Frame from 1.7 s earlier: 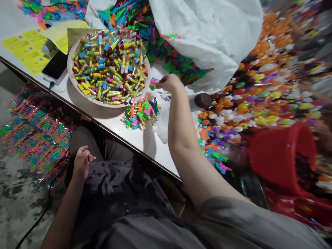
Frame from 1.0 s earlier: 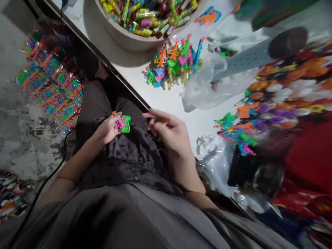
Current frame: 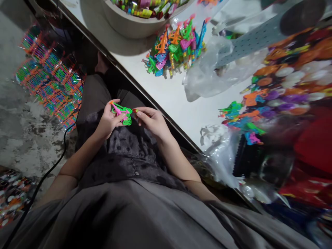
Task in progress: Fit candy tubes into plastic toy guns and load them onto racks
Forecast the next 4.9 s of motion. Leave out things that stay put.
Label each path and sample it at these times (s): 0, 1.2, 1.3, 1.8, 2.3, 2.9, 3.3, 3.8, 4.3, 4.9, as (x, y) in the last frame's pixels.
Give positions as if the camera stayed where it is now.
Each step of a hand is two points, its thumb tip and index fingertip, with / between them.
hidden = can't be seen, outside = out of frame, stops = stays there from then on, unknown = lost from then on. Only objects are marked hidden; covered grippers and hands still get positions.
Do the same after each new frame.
green and pink toy gun: (122, 114) (191, 27) (186, 26) hidden hidden hidden hidden hidden hidden hidden
yellow candy tube: (137, 115) (202, 34) (195, 34) hidden hidden hidden hidden hidden hidden hidden
blue and orange toy gun: (209, 1) (209, 1) (209, 1) outside (160, 43) (112, 101) (113, 104) (115, 104) (117, 105) (194, 30)
blue-labelled candy tube: hidden hidden hidden hidden hidden (132, 104) (133, 99) (134, 103) (133, 106) (205, 43)
left hand: (127, 114)/(119, 101) (92, 94)/(92, 91) (90, 94)/(90, 92) (93, 91)/(94, 89) (99, 90)/(97, 84) (114, 98)/(111, 97) (120, 102)/(112, 100) (121, 102)/(116, 101) (124, 103)/(118, 102) (83, 92)/(89, 91)
right hand: (136, 113)/(133, 111) (205, 31)/(203, 40) (201, 29)/(202, 36) outside unknown

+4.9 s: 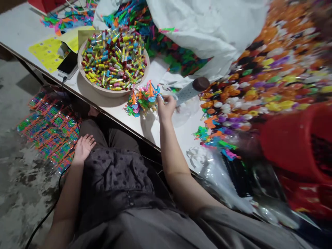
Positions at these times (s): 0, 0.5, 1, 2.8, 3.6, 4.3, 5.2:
green and blue toy gun: hidden hidden hidden (118, 133) (116, 145) (107, 145) (102, 146)
yellow candy tube: hidden hidden hidden (211, 91) (133, 139) (126, 141) (123, 138)
left hand: (82, 136)/(87, 134) (83, 134)/(88, 132) (86, 129)/(91, 129) (123, 131)/(122, 131) (119, 145)/(115, 142) (110, 144)/(105, 141) (105, 144)/(100, 142)
right hand: (159, 95)/(161, 97) (176, 61)/(178, 57) (177, 60)/(180, 64) (209, 96)/(205, 98) (132, 139)/(130, 143) (126, 143)/(128, 139) (119, 145)/(118, 145)

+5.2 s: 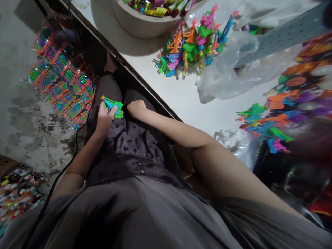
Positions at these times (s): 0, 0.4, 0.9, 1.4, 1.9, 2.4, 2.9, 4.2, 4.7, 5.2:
green and blue toy gun: (114, 107) (117, 106) (129, 111) (133, 113) (136, 114) (136, 106) (134, 90) hidden hidden hidden
blue-labelled candy tube: hidden (136, 107) (154, 100) (154, 103) (157, 103) (159, 102) (154, 91) hidden hidden hidden
yellow candy tube: (141, 101) (139, 100) (161, 99) (164, 105) (163, 99) (169, 97) (173, 87) hidden hidden hidden
left hand: (117, 105)/(111, 103) (121, 104)/(115, 102) (134, 107)/(128, 106) (138, 107)/(132, 107) (140, 108)/(135, 109) (143, 99)/(134, 100) (144, 84)/(132, 82) (106, 79)/(109, 80) (109, 76)/(112, 78) (120, 79)/(121, 76)
right hand: (132, 110)/(131, 110) (134, 103)/(131, 96) (151, 100)/(155, 84) (145, 105)/(146, 94) (159, 102)/(157, 93) (157, 99)/(156, 93) (161, 88)/(160, 86) unknown

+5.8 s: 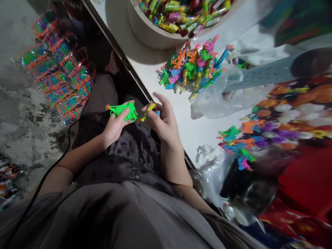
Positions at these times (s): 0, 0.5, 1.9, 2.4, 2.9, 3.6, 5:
green toy gun with orange tip: (128, 112) (133, 123) (132, 123) (130, 118) (131, 120) (129, 122) (127, 124)
green toy gun with orange tip: (118, 111) (122, 114) (119, 114) (115, 114) (115, 116) (114, 119) (117, 118)
yellow candy tube: (148, 111) (151, 117) (150, 116) (148, 122) (146, 123) (140, 125) (137, 125)
blue-labelled candy tube: (157, 109) hidden (155, 120) (156, 125) hidden hidden (147, 129)
left hand: (129, 108)/(133, 104) (135, 116)/(132, 112) (134, 118)/(131, 108) (133, 116)/(124, 102) (132, 117)/(124, 103) (130, 118)/(120, 106) (131, 122)/(128, 117)
right hand: (151, 111)/(147, 96) (149, 117)/(147, 113) (147, 121)/(143, 113) (143, 127)/(145, 119) (148, 127)/(142, 120) (143, 128)/(138, 124) (137, 127)/(136, 126)

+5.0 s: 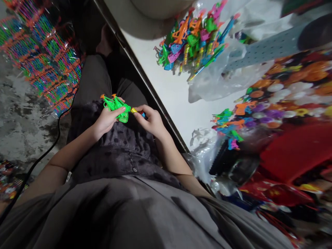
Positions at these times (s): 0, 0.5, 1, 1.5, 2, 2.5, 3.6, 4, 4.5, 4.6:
green toy gun with orange tip: (122, 111) (123, 114) (188, 46) hidden hidden hidden hidden hidden hidden hidden
green toy gun with orange tip: (111, 104) (112, 107) (107, 97) (110, 102) (127, 101) (128, 101) (131, 94) (224, 3) (219, 13) (219, 13)
yellow candy tube: (134, 111) (132, 115) (196, 59) hidden hidden hidden hidden hidden hidden hidden
blue-labelled candy tube: (144, 115) (140, 118) (202, 69) (175, 85) (147, 101) (147, 101) (149, 99) (241, 18) hidden hidden
left hand: (127, 107)/(123, 102) (127, 111)/(123, 106) (111, 89)/(108, 91) (112, 95)/(109, 96) (133, 96)/(126, 93) (135, 96)/(128, 90) (146, 90)/(135, 81) (119, 46)/(121, 45) (102, 48)/(104, 51) (105, 47)/(105, 52)
right hand: (134, 113)/(132, 112) (132, 116)/(131, 117) (191, 58)/(187, 62) unknown

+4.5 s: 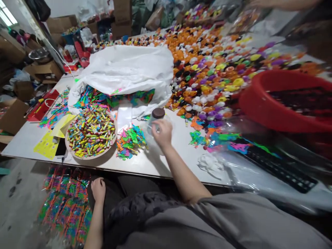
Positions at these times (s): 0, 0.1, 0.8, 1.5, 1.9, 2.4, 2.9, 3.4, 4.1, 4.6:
handful of candy tubes: hidden hidden hidden hidden (188, 118) (186, 132) (136, 177) (126, 178) (104, 196) (102, 212)
left hand: (102, 180)/(104, 179) (103, 179)/(105, 178) (111, 170)/(109, 172) (109, 171)/(108, 173) (104, 177)/(104, 177) (104, 181)/(106, 180) (133, 176)/(136, 173) (128, 179)/(127, 172) (105, 197)/(104, 190) (102, 216)/(103, 205)
right hand: (154, 125)/(152, 123) (178, 109)/(175, 107) (162, 111)/(162, 109) (163, 111)/(163, 107) (185, 115)/(187, 114) (186, 128)/(187, 128) (132, 184)/(125, 171) unknown

